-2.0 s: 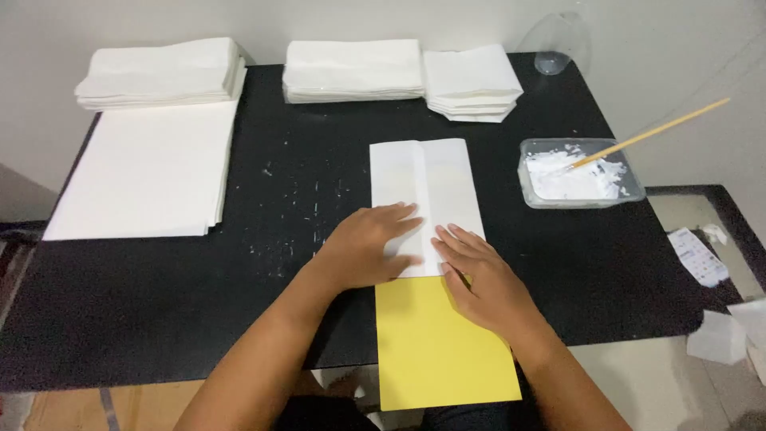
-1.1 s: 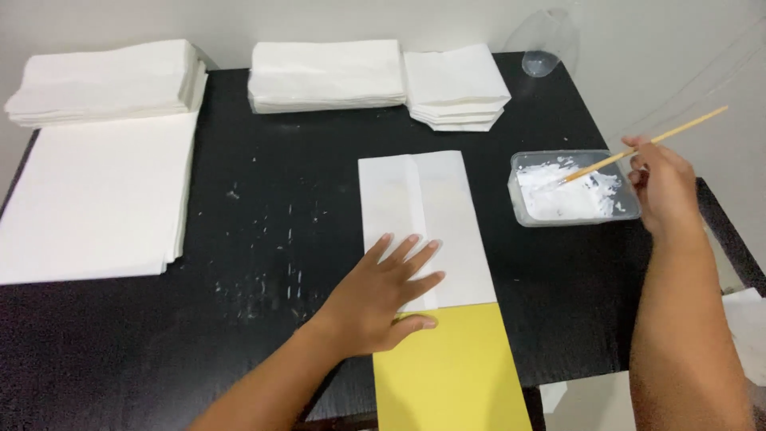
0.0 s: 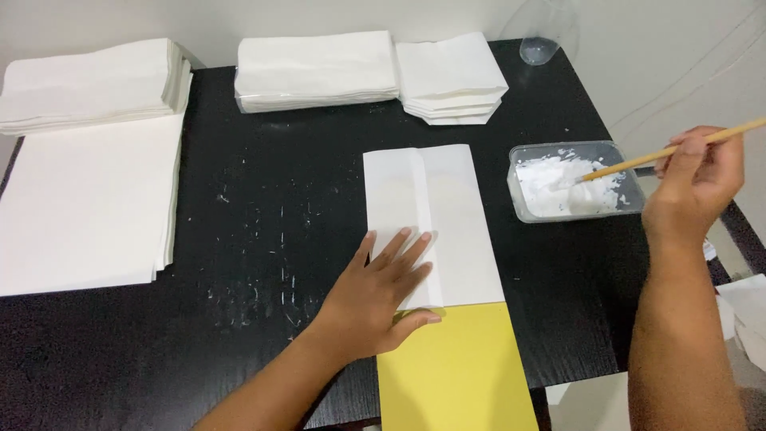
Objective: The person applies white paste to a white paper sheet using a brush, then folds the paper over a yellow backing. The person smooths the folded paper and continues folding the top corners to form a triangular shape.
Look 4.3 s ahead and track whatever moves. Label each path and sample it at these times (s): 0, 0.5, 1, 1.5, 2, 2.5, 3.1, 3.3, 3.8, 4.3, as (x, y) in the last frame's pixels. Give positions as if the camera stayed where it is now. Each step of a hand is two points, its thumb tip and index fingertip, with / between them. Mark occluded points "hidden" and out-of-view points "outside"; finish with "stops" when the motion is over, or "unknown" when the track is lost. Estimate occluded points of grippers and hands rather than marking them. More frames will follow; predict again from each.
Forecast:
long wooden brush: (670, 151) (684, 148) (691, 148) (690, 150) (691, 148) (689, 150) (691, 151) (688, 152) (665, 156) (668, 157)
folded white paper sheet: (430, 225) (433, 223) (433, 224) (431, 224) (427, 224) (425, 224) (425, 225) (425, 224) (422, 224) (422, 211)
left hand: (438, 320)/(430, 270) (440, 316)/(435, 241) (430, 290)/(414, 224) (387, 265)/(407, 214) (373, 248)/(364, 233) (359, 241)/(352, 235) (358, 239)/(350, 235) (365, 246)/(356, 229) (410, 272)/(375, 220) (456, 290)/(441, 241)
right hand: (699, 135)/(682, 143) (696, 135)/(680, 146) (705, 135)/(693, 144) (707, 135)/(693, 146) (706, 135)/(697, 147) (707, 135)/(697, 147) (715, 134)/(704, 147) (715, 141)/(707, 148) (703, 136)/(693, 143) (706, 137)/(694, 147)

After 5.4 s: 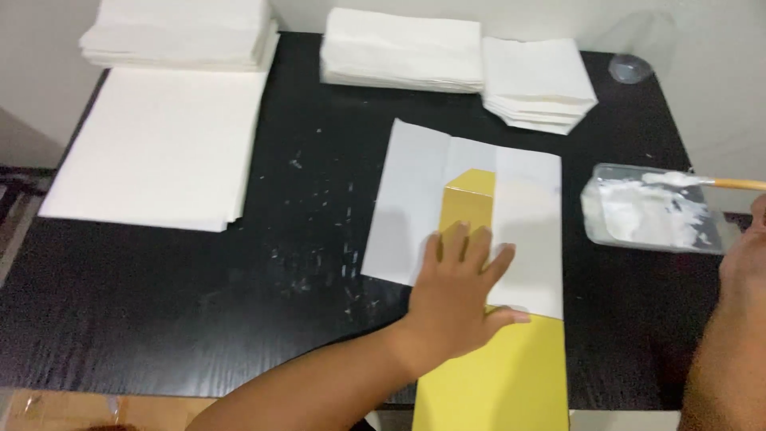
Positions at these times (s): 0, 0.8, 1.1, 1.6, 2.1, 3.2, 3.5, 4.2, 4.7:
long wooden brush: (736, 184) (436, 111) (422, 123) (413, 127) (427, 118) (423, 127) (428, 124) (437, 118) (456, 107)
left hand: (528, 318)/(508, 246) (526, 309)/(500, 239) (526, 309)/(497, 242) (525, 308)/(493, 240) (524, 305)/(496, 242) (523, 305)/(490, 249) (523, 305)/(493, 244) (521, 306)/(491, 247) (521, 304)/(495, 239)
right hand: (755, 201)/(760, 215) (429, 114)/(422, 121) (413, 134)/(404, 142) (404, 140)/(395, 150) (418, 129)/(410, 136) (413, 134)/(406, 143) (418, 131)/(411, 138) (426, 126)/(418, 134) (448, 111)/(440, 122)

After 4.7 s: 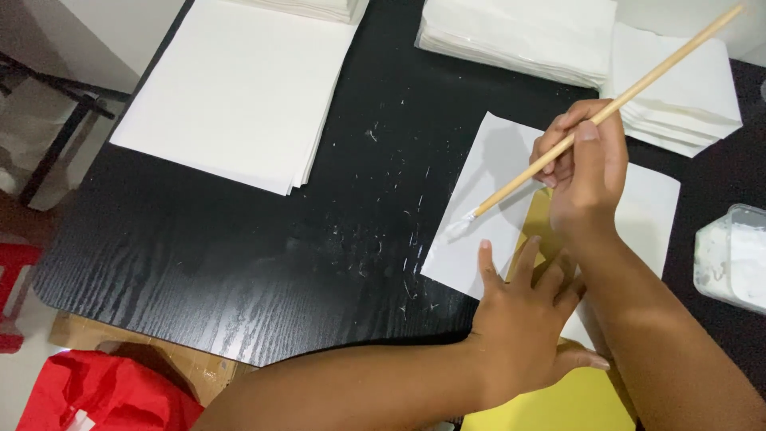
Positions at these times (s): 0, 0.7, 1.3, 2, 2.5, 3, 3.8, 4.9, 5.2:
long wooden brush: (596, 119) (564, 128) (556, 131) (580, 126) (583, 120) (566, 119) (589, 113) (622, 107) (619, 103)
right hand: (584, 122)/(566, 132) (546, 136)/(531, 143) (541, 140)/(525, 147) (561, 134)/(544, 144) (560, 130)/(544, 142) (543, 124)/(538, 139) (562, 120)/(555, 131) (591, 113)/(577, 123) (586, 114)/(571, 123)

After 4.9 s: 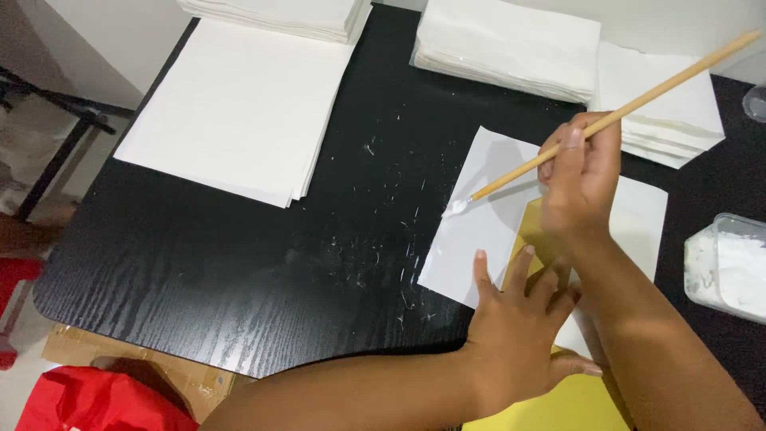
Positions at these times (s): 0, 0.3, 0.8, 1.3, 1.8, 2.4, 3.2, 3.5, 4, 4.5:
long wooden brush: (604, 122) (602, 118) (612, 117) (608, 118) (613, 119) (584, 117) (599, 114) (589, 119) (607, 119) (610, 119)
right hand: (576, 127)/(564, 137) (571, 128)/(558, 137) (582, 126)/(566, 133) (577, 128)/(563, 139) (589, 122)/(574, 133) (566, 110)/(567, 129) (574, 111)/(574, 125) (569, 117)/(567, 128) (584, 117)/(575, 128) (573, 127)/(583, 132)

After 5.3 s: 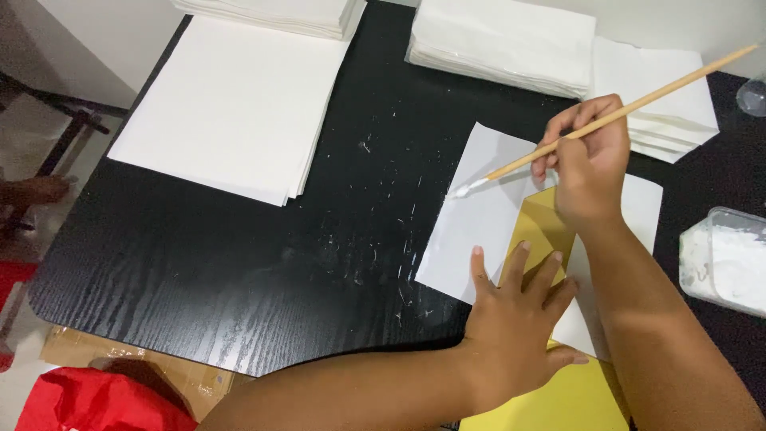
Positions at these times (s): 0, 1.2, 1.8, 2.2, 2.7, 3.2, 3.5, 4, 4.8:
long wooden brush: (606, 120) (615, 112) (603, 105) (616, 107) (620, 110) (625, 111) (632, 112) (628, 103) (632, 102)
right hand: (567, 145)/(580, 130) (575, 115)/(590, 114) (566, 104)/(580, 116) (577, 107)/(588, 111) (583, 112)/(594, 109) (584, 109)/(598, 106) (594, 105)/(610, 104) (594, 91)/(606, 102) (590, 93)/(604, 101)

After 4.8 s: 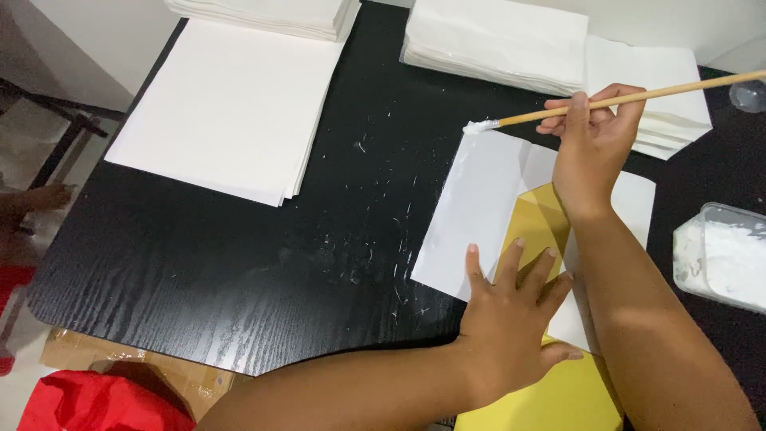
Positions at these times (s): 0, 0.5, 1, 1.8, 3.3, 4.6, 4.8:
long wooden brush: (622, 99) (619, 108) (623, 106) (610, 100) (641, 98) outside outside
right hand: (581, 92)/(596, 99) (583, 106)/(598, 99) (584, 103)/(597, 102) (576, 96)/(589, 104) (612, 83)/(623, 93) outside outside

